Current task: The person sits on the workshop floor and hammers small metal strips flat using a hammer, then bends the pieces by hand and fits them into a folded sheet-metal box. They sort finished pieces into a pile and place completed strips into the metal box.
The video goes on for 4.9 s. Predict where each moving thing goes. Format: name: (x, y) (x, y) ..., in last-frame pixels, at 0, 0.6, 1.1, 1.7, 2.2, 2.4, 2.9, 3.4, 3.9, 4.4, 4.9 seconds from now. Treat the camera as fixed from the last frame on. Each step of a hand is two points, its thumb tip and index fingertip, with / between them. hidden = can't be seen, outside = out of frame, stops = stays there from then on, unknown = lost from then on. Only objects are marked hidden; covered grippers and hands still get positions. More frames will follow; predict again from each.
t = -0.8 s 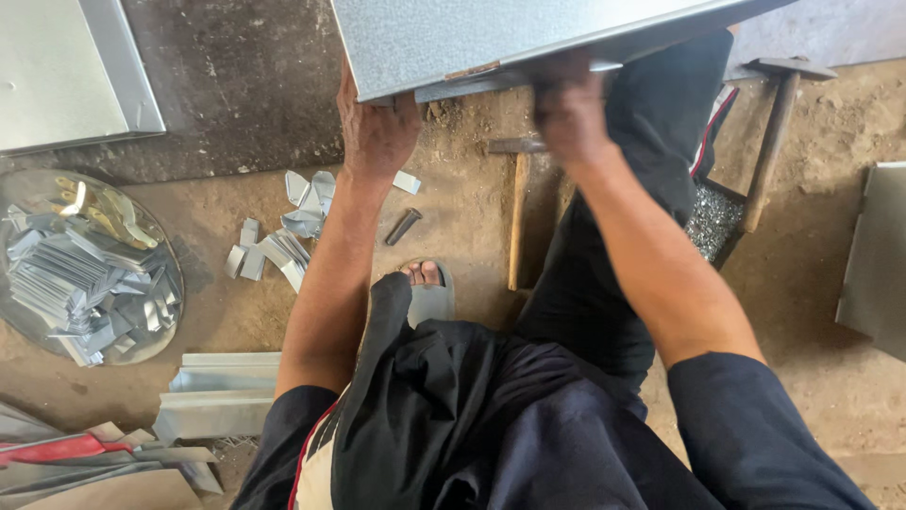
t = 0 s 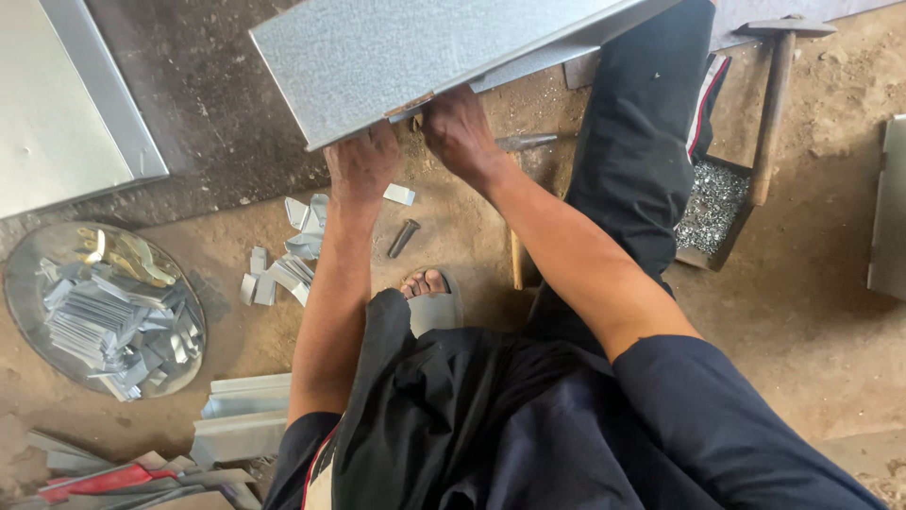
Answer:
folded sheet-metal box: (453, 50) outside (447, 19) (447, 19) (447, 19) outside outside (464, 18) (479, 37) stops
hammer with light wooden handle: (515, 198) (515, 198) (515, 198) (515, 198) (515, 198) (515, 198) (515, 198) (515, 198) (510, 194) (572, 99) (613, 18)
short dark steel punch: (403, 238) (403, 238) (403, 238) (385, 195) (441, 119) (440, 122) (437, 115) (456, 134) outside (464, 15) (457, 13)
left hand: (382, 111)/(377, 101) outside unknown
right hand: (436, 113)/(425, 116) (709, 174)/(713, 171) (667, 218)/(682, 225) (677, 188)/(680, 188) (510, 134)/(509, 128) (507, 123)/(506, 115) (509, 91)/(531, 56) (524, 88)/(525, 61) (501, 195)/(520, 191) (572, 179)/(574, 195) (579, 122)/(580, 157)

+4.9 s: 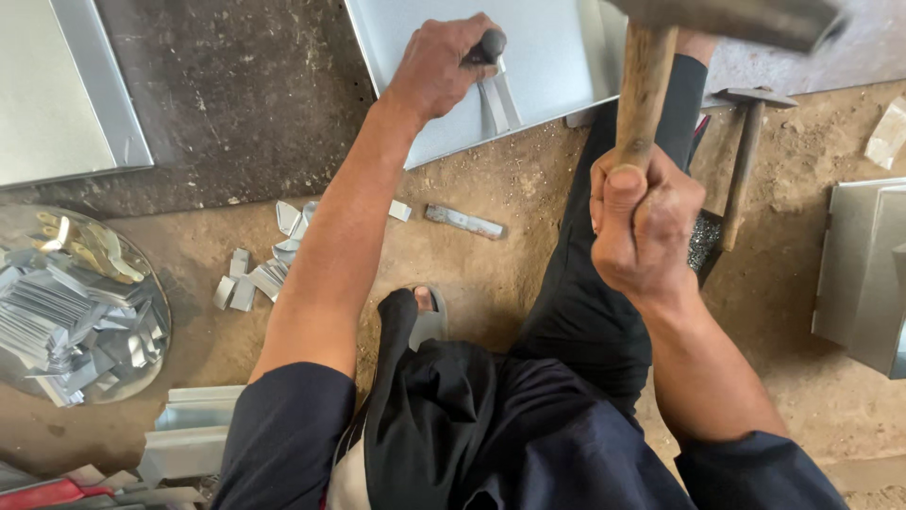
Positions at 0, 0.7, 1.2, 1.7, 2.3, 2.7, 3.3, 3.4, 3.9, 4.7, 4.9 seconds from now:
folded sheet-metal box: (503, 64) (503, 64) (503, 64) (503, 64) (503, 64) (503, 64) (503, 64) (503, 64) (503, 64) (560, 33) (619, 19)
hammer with light wooden handle: (647, 78) (649, 90) (570, 99) (548, 235) (509, 201) stops
short dark steel punch: (484, 48) (493, 55) (497, 56) (443, 76) (388, 276) (383, 295) stops
small sheet-metal corner piece: hidden hidden hidden hidden hidden (327, 274) (372, 249) (410, 251) (444, 262) (381, 182) (395, 167)
left hand: (499, 66)/(496, 43) (487, 61)/(493, 47) (481, 71)/(492, 58) (454, 115)/(449, 78) (385, 297)/(377, 281) (336, 276)/(326, 264) (357, 242)/(344, 239) (393, 246)/(382, 243) (437, 260)/(435, 243) (384, 177)/(379, 154) (397, 157)/(392, 132)
right hand: (603, 163)/(597, 194) (609, 153)/(598, 187) (597, 154)/(602, 194) (537, 261)/(558, 290) (459, 234)/(457, 220) (408, 230)/(408, 222) (410, 251)/(406, 229) (422, 252)/(415, 233) (452, 267)/(451, 249) (645, 11)/outside (705, 95)/(725, 83)

